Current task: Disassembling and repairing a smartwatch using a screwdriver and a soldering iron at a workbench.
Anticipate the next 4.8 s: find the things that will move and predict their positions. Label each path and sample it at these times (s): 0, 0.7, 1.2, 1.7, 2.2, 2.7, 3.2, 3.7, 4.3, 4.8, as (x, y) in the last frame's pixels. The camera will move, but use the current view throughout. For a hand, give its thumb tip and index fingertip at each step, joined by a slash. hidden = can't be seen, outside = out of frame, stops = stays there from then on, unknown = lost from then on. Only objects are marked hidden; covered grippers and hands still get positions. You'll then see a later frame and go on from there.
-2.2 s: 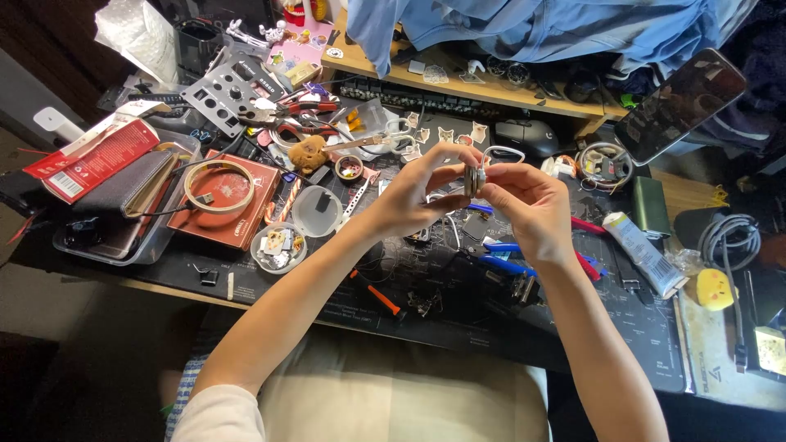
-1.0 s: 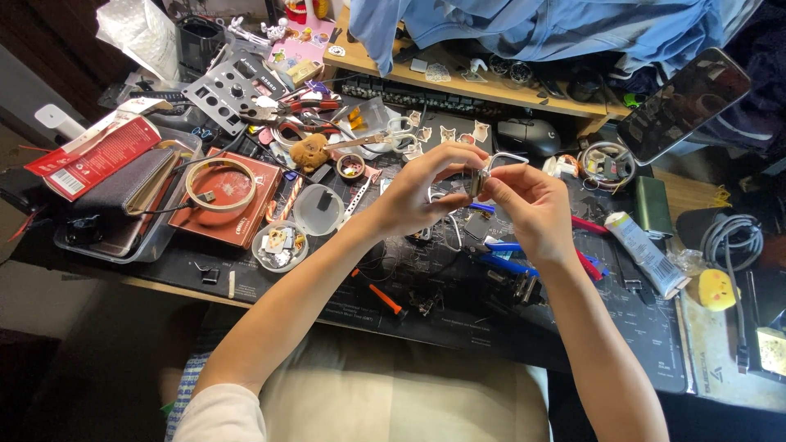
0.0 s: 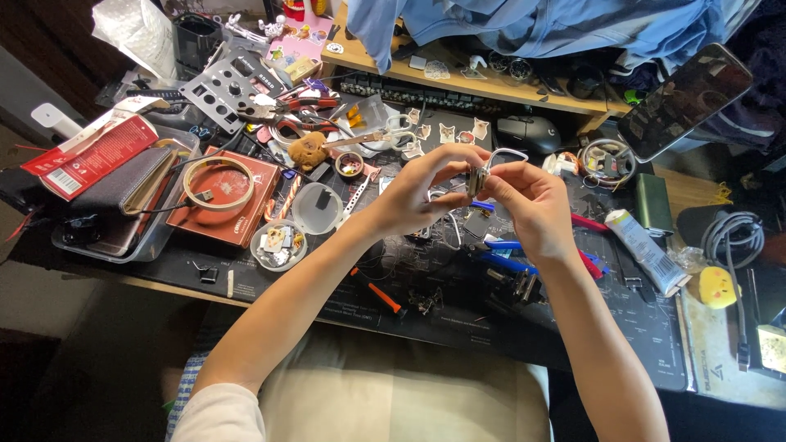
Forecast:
smartwatch body with black screen: (476, 180) (476, 179) (465, 166) (462, 151) (456, 152) (442, 157) (452, 181) (461, 187) (463, 172) (474, 165)
white charging cable: (510, 152) (509, 152) (508, 143) (508, 169) (505, 183) (479, 203) (441, 226) (438, 219) (447, 220) (460, 224)
left hand: (470, 199)/(484, 166) (470, 196)/(484, 164) (465, 186)/(479, 150) (458, 163)/(468, 129) (448, 150)/(461, 137) (439, 141)/(457, 151) (445, 150)/(460, 170) (454, 151)/(473, 175) (452, 155)/(477, 140) (463, 167)/(476, 148)
right hand: (485, 179)/(484, 170) (491, 176)/(485, 170) (493, 171)/(480, 172) (533, 158)/(510, 166) (540, 155)/(518, 162) (515, 164)/(499, 159) (462, 204)/(466, 160) (464, 201)/(470, 160) (473, 193)/(472, 155) (500, 172)/(488, 147)

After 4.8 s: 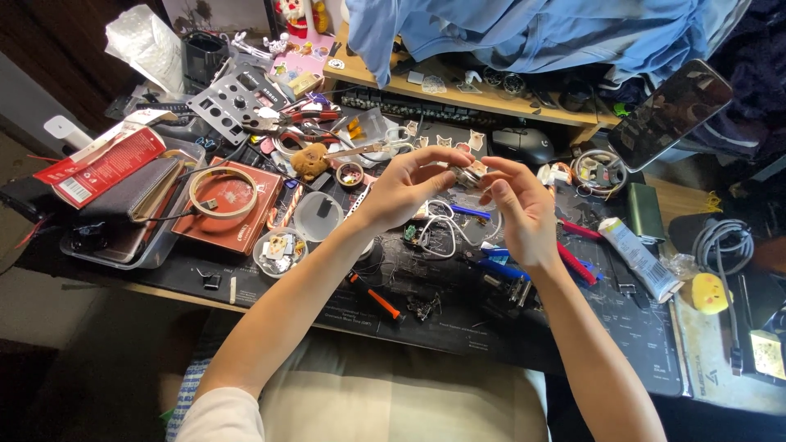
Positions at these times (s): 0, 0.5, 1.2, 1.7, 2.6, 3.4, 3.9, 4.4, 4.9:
smartwatch body with black screen: (470, 174) (475, 173) (477, 181) (477, 183) (475, 189) (491, 199) (476, 196) stops
white charging cable: (457, 231) (467, 225) (449, 232) (443, 237) (442, 234) (468, 249) (455, 248) (452, 247) (443, 246)
left hand: (459, 176)/(472, 158) (464, 186)/(474, 167) (470, 199)/(477, 152) (466, 202)/(476, 156) (464, 203)/(479, 171) (474, 215)/(484, 190) (472, 216)/(480, 189) (470, 216)/(479, 178) (465, 211)/(474, 172)
right hand: (495, 181)/(483, 157) (516, 180)/(511, 154) (473, 201)/(483, 169) (473, 206)/(486, 171) (471, 207)/(485, 173) (483, 221)/(494, 179) (467, 217)/(482, 180) (470, 219)/(485, 182) (475, 215)/(488, 178)

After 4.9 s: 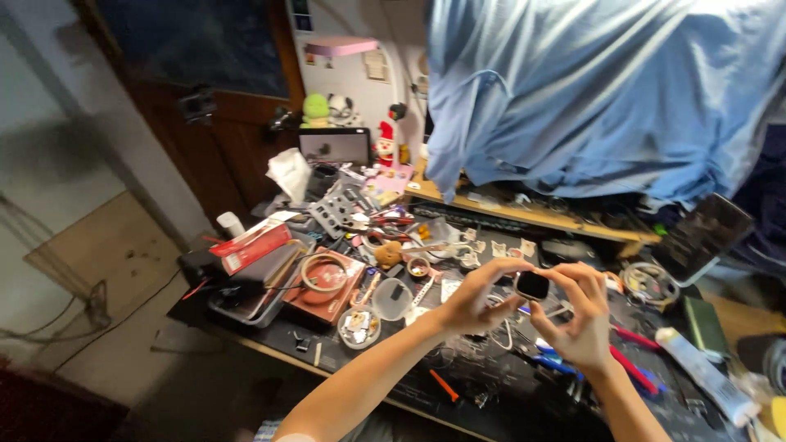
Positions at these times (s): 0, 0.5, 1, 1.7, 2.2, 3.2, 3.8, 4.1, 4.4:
smartwatch body with black screen: (532, 286) (534, 290) (535, 290) (535, 294) (531, 295) (539, 299) stops
white charging cable: (504, 329) (505, 335) (505, 335) (507, 337) (508, 330) (565, 309) (513, 304) (510, 304) (504, 305)
left hand: (523, 299)/(530, 267) (529, 308)/(537, 277) (526, 313)/(534, 277) (530, 316)/(538, 281) (528, 312)/(537, 279) (535, 316)/(542, 285) (539, 317)/(540, 283) (541, 320)/(539, 286) (536, 322)/(533, 288)
right hand: (532, 305)/(542, 274) (534, 307)/(542, 277) (536, 309)/(542, 278) (540, 312)/(544, 282) (530, 312)/(540, 281) (534, 316)/(543, 285) (538, 321)/(541, 285) stops

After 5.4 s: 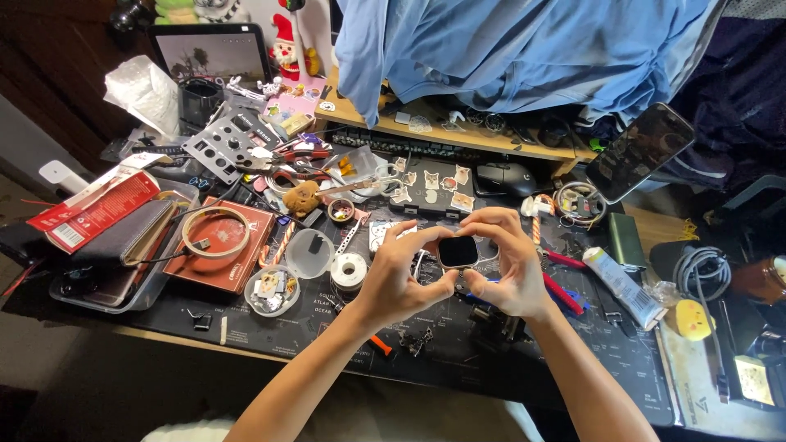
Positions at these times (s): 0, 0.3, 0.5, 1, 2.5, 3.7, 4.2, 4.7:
white charging cable: (421, 262) (420, 260) (420, 261) (421, 262) (419, 265) (441, 281) stops
left hand: (458, 274)/(454, 236) (458, 273)/(451, 235) (459, 274)/(453, 236) (461, 274)/(454, 237) (459, 275)/(452, 239) (445, 250)/(455, 260) (442, 241)/(449, 268) (445, 243)/(452, 261)
right hand: (459, 274)/(459, 237) (458, 273)/(460, 236) (459, 272)/(460, 236) (461, 273)/(461, 236) (461, 274)/(458, 235) (454, 253)/(456, 232) (464, 242)/(466, 238) (461, 242)/(467, 235)

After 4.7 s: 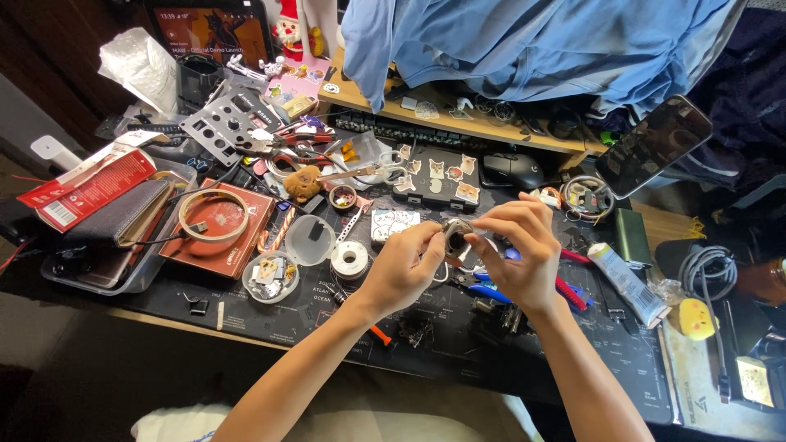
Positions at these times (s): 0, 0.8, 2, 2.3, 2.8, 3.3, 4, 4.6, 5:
smartwatch body with black screen: (457, 238) (456, 249) (444, 286) (445, 285) (444, 285) (445, 286) (445, 282) (446, 274) (450, 281)
white charging cable: (443, 273) (445, 235) stops
left hand: (450, 232)/(457, 251) (456, 255)/(471, 261) (445, 286)/(446, 292) (445, 284)/(448, 290) (444, 284)/(446, 290) (445, 284)/(446, 291) (444, 282)/(450, 287) (459, 281)/(458, 284) (459, 292)/(437, 294)
right hand: (466, 231)/(473, 225) (464, 262)/(457, 236) (452, 279)/(445, 268) (454, 280)/(447, 266) (455, 281)/(445, 267) (454, 283)/(448, 269) (456, 281)/(448, 266) (458, 277)/(452, 262) (466, 281)/(456, 271)

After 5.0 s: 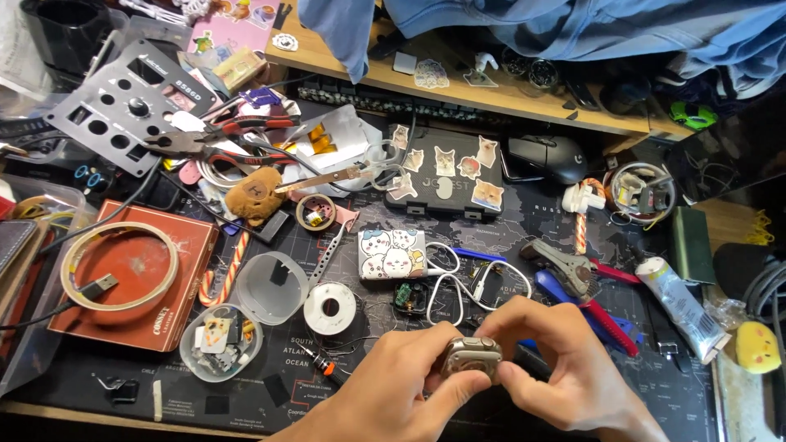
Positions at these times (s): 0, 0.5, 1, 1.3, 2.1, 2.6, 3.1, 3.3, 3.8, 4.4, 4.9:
smartwatch body with black screen: (472, 360) (480, 353) (481, 352) (482, 351) (483, 348) (479, 342) (429, 311) (402, 295) (437, 295) (476, 333) (488, 342)
left hand: (485, 378)/(453, 376) (484, 374)/(477, 357) (486, 371)/(463, 366) (488, 372)/(463, 365) (486, 369)/(466, 363) (487, 364)/(468, 360) (436, 335)/(446, 315) (417, 312)/(419, 288) (443, 312)/(443, 282) (490, 355)/(485, 320) (480, 349)/(493, 325)
right hand: (496, 366)/(481, 346) (509, 366)/(506, 351) (504, 365)/(509, 353) (503, 364)/(508, 351) (494, 369)/(505, 343) (494, 359)/(506, 337) (481, 292)/(470, 275) (491, 292)/(476, 285) (518, 269)/(508, 275) (516, 339)/(517, 337) (510, 351)/(525, 339)

